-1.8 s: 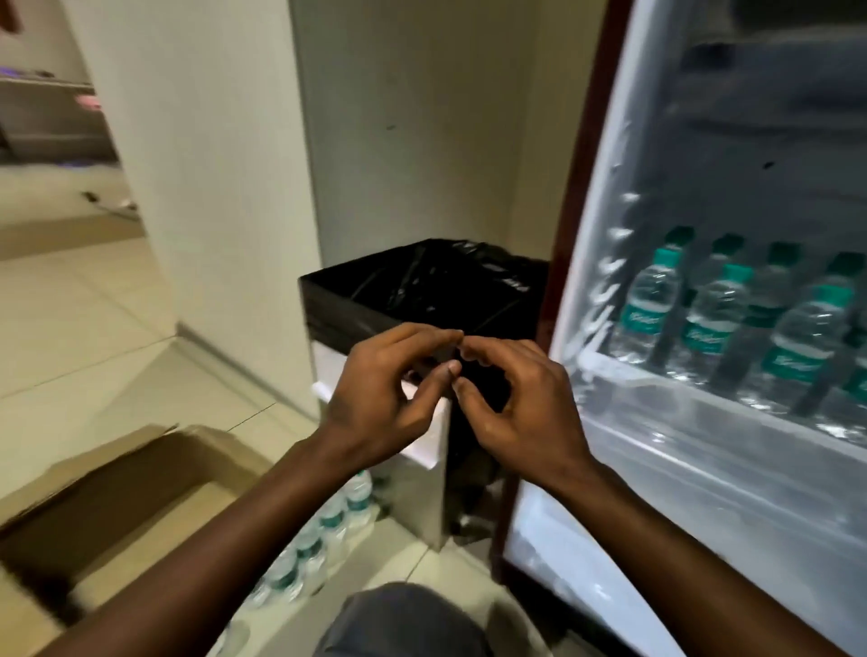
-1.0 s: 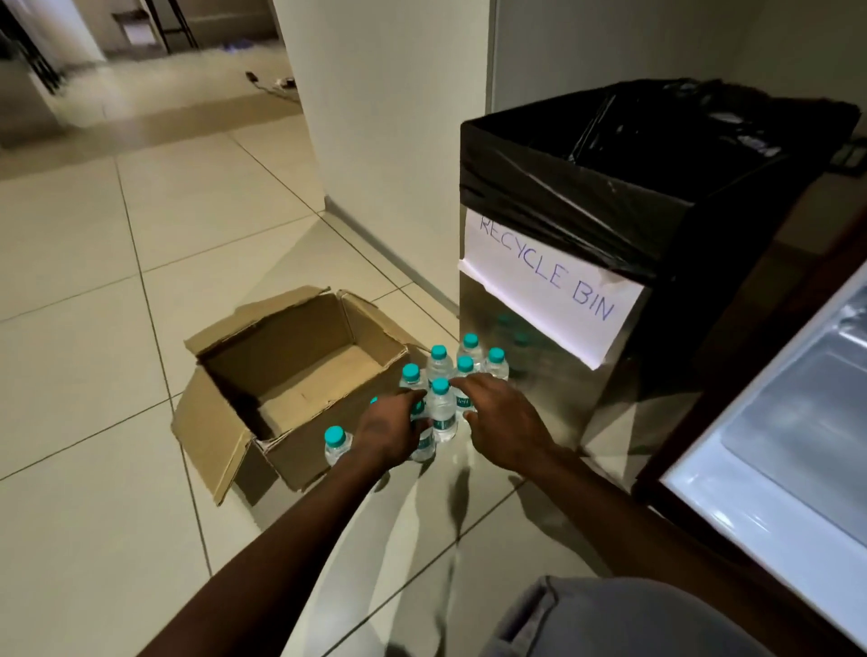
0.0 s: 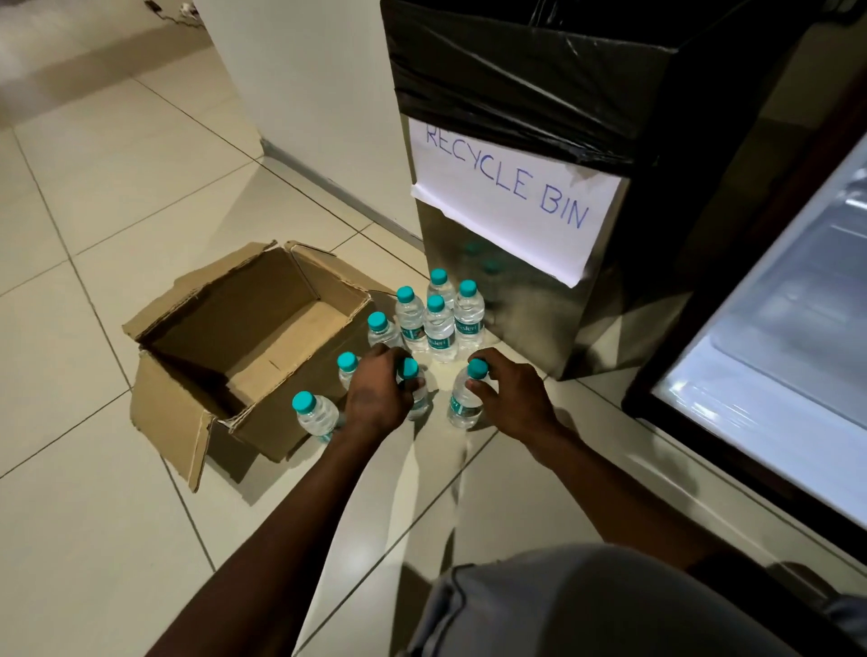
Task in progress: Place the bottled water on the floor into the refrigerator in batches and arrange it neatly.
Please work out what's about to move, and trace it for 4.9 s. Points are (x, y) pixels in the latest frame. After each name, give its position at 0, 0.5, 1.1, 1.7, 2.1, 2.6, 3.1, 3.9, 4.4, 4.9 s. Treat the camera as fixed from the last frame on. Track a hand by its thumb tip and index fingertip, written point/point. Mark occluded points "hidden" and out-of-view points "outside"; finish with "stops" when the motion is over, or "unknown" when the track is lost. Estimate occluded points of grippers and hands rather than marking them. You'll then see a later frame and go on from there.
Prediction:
small water bottle with teal cap: (413, 389) (465, 401) (476, 412) (484, 419) (490, 425) (499, 429) (530, 419) outside hidden hidden
small water bottle with teal cap: (467, 393) (509, 407) (510, 411) (517, 417) (522, 421) (530, 426) (564, 412) outside hidden hidden
left hand: (421, 378)/(410, 357) (477, 385)/(452, 370) (480, 407)/(475, 384) (485, 413)/(478, 378) (489, 419)/(486, 385) (503, 433)/(495, 393) (538, 424)/(531, 379) outside unknown
right hand: (472, 381)/(475, 360) (507, 400)/(505, 373) (514, 409)/(512, 379) (528, 413)/(520, 384) (529, 423)/(535, 397) (528, 442)/(540, 401) (564, 423)/(570, 381) outside unknown

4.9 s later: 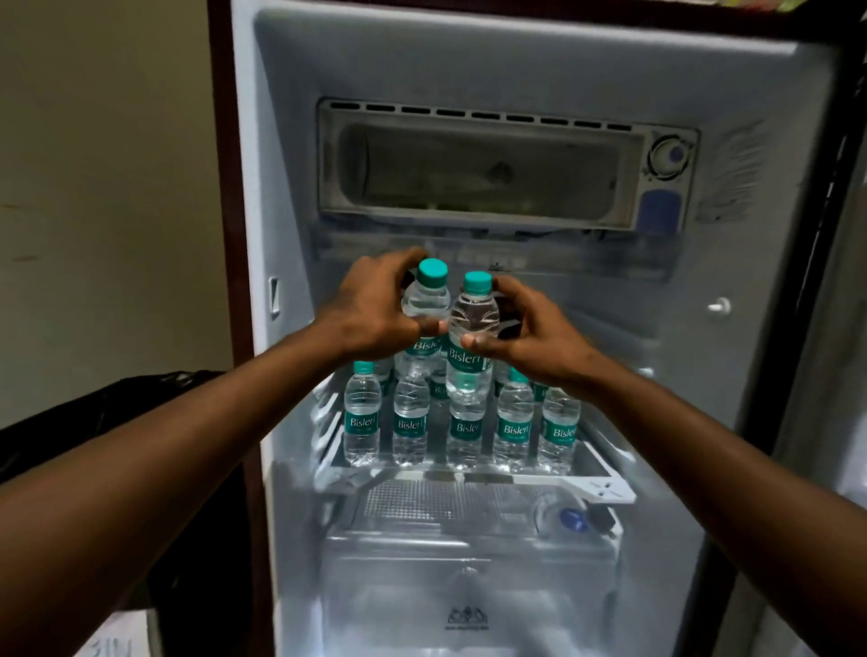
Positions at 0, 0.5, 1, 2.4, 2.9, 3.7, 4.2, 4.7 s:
small water bottle with teal cap: (425, 320) (419, 300) (399, 327) (382, 384) hidden hidden hidden hidden
small water bottle with teal cap: (471, 339) (456, 304) (430, 326) (409, 362) hidden hidden hidden hidden
left hand: (448, 329)/(437, 263) (426, 328)/(427, 280) (408, 335)/(394, 311) (383, 368)/(376, 359) (385, 376)/(392, 340) outside outside outside
right hand: (463, 342)/(469, 287) (447, 331)/(451, 282) (423, 336)/(434, 293) (425, 363)/(410, 337) (405, 344)/(396, 316) outside outside outside

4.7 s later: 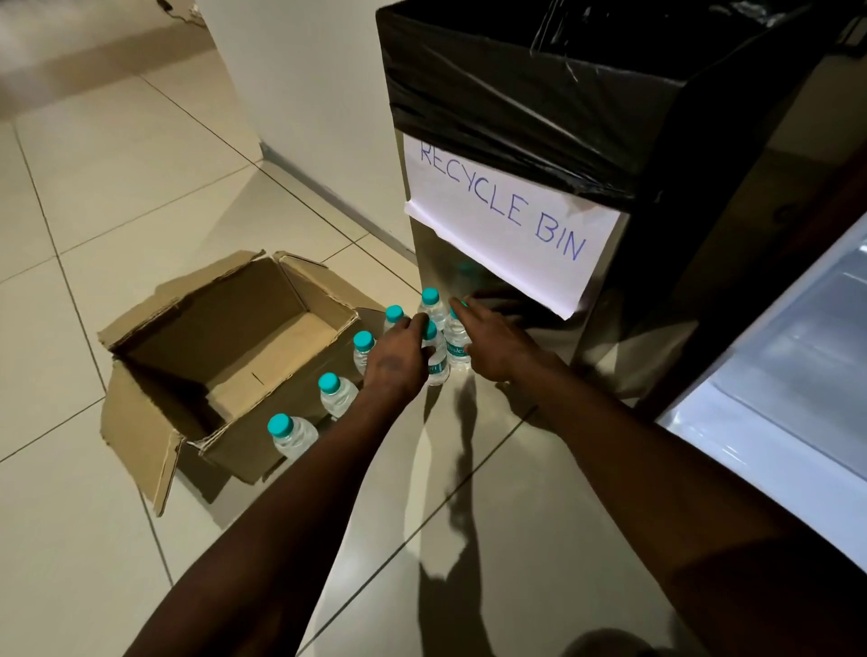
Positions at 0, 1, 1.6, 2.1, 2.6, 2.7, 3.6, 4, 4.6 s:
small water bottle with teal cap: (435, 354) (487, 424) (503, 440) (510, 448) (531, 434) (551, 421) outside hidden hidden
small water bottle with teal cap: (458, 339) (520, 445) (541, 456) (553, 457) (581, 443) (607, 430) hidden hidden hidden
left hand: (434, 349)/(427, 317) (494, 413)/(481, 392) (509, 422)/(508, 408) (519, 420)/(521, 419) (553, 402)/(552, 404) (569, 408)/(575, 394) unknown
right hand: (469, 355)/(453, 300) (534, 418)/(531, 396) (547, 431)/(547, 416) (555, 438)/(548, 424) (595, 414)/(574, 405) (619, 402)/(594, 390) unknown

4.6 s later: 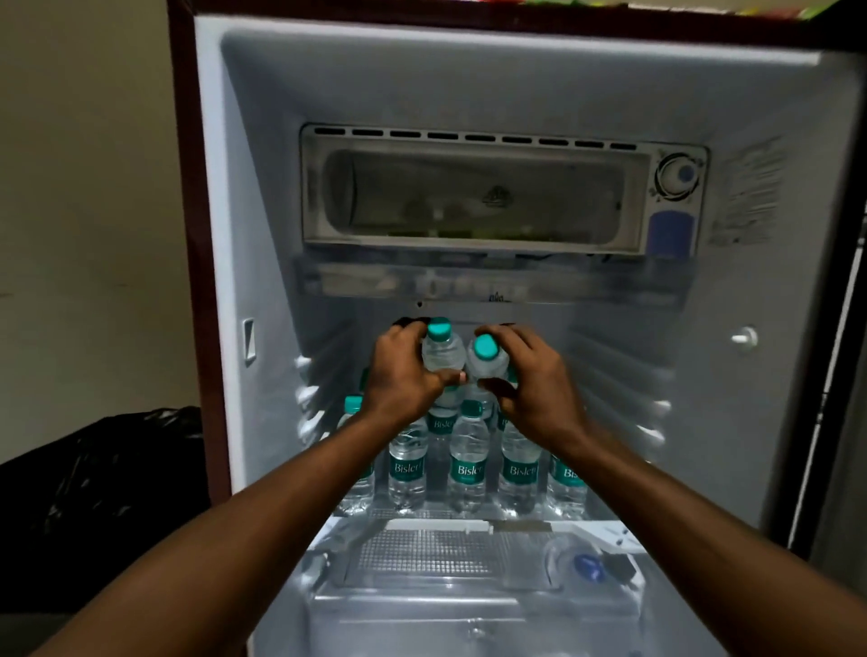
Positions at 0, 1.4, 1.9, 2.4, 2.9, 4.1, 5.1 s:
small water bottle with teal cap: (486, 368) (482, 397) hidden hidden hidden hidden hidden
left hand: (466, 377)/(442, 338) (449, 423)/(435, 392) (435, 396)/(431, 362) (239, 637)/(247, 573) outside unknown
right hand: (480, 386)/(483, 330) (485, 416)/(482, 392) (450, 382)/(436, 351) (250, 601)/(232, 561) outside outside outside

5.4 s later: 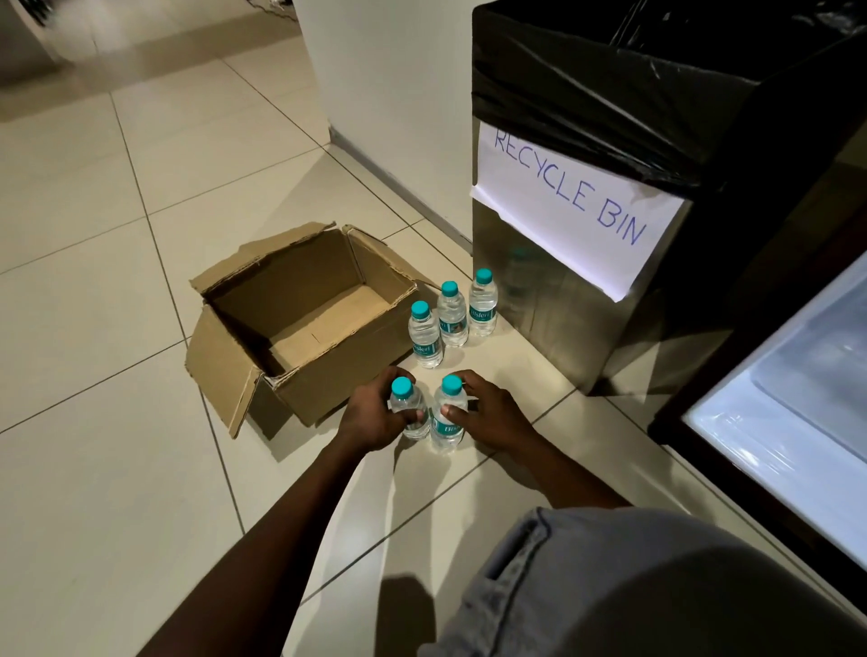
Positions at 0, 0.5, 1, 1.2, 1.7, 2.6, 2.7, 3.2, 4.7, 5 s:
small water bottle with teal cap: (409, 408) (419, 408) (422, 413) (421, 413) (420, 412) (444, 408) (463, 387) (839, 226) hidden hidden
small water bottle with teal cap: (448, 412) (462, 403) (457, 408) (457, 410) (455, 409) (483, 404) (505, 383) outside hidden hidden
left hand: (424, 412)/(411, 380) (436, 409)/(417, 381) (443, 396)/(410, 388) (435, 410)/(422, 380) (428, 425)/(415, 387) (450, 405)/(446, 368) (462, 382)/(461, 342) (740, 239)/(790, 171) unknown
right hand: (443, 407)/(448, 377) (462, 398)/(458, 370) (455, 409)/(456, 377) (454, 413)/(457, 381) (454, 417)/(457, 382) (475, 392)/(480, 356) (494, 369)/(499, 331) outside/(846, 169) unknown

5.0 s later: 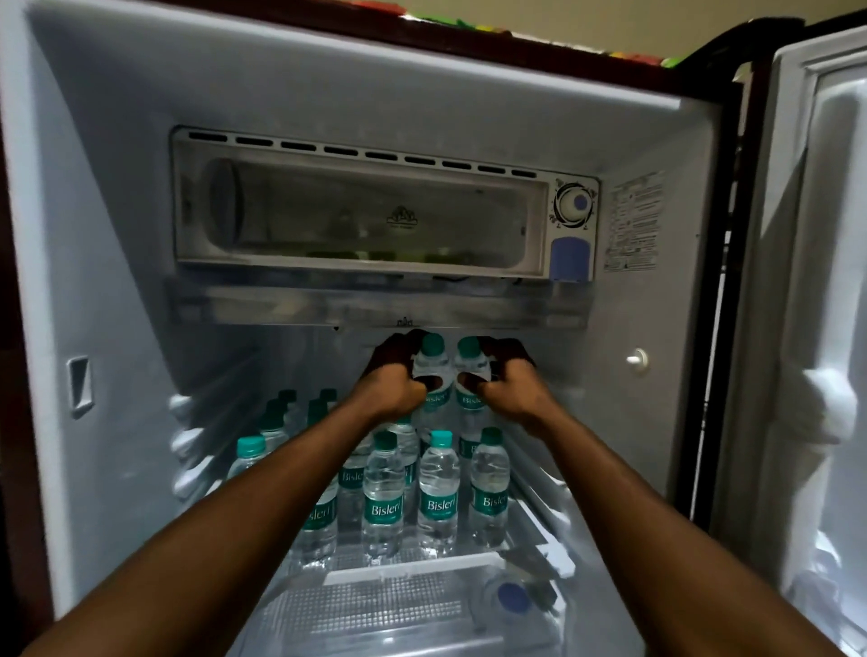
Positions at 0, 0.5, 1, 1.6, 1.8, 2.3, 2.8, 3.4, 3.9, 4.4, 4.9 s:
small water bottle with teal cap: (431, 378) (452, 415) (453, 436) hidden hidden hidden hidden hidden hidden hidden hidden
small water bottle with teal cap: (471, 379) (480, 407) (478, 423) hidden hidden hidden hidden hidden hidden hidden hidden
left hand: (442, 382)/(429, 344) (457, 421)/(445, 381) (455, 433)/(439, 412) (425, 409)/(427, 384) (375, 467)/(379, 422) outside outside unknown
right hand: (459, 379)/(469, 350) (470, 405)/(481, 380) (482, 434)/(482, 423) (458, 377)/(462, 354) (388, 426)/(395, 384) outside/(55, 654) outside outside outside outside outside

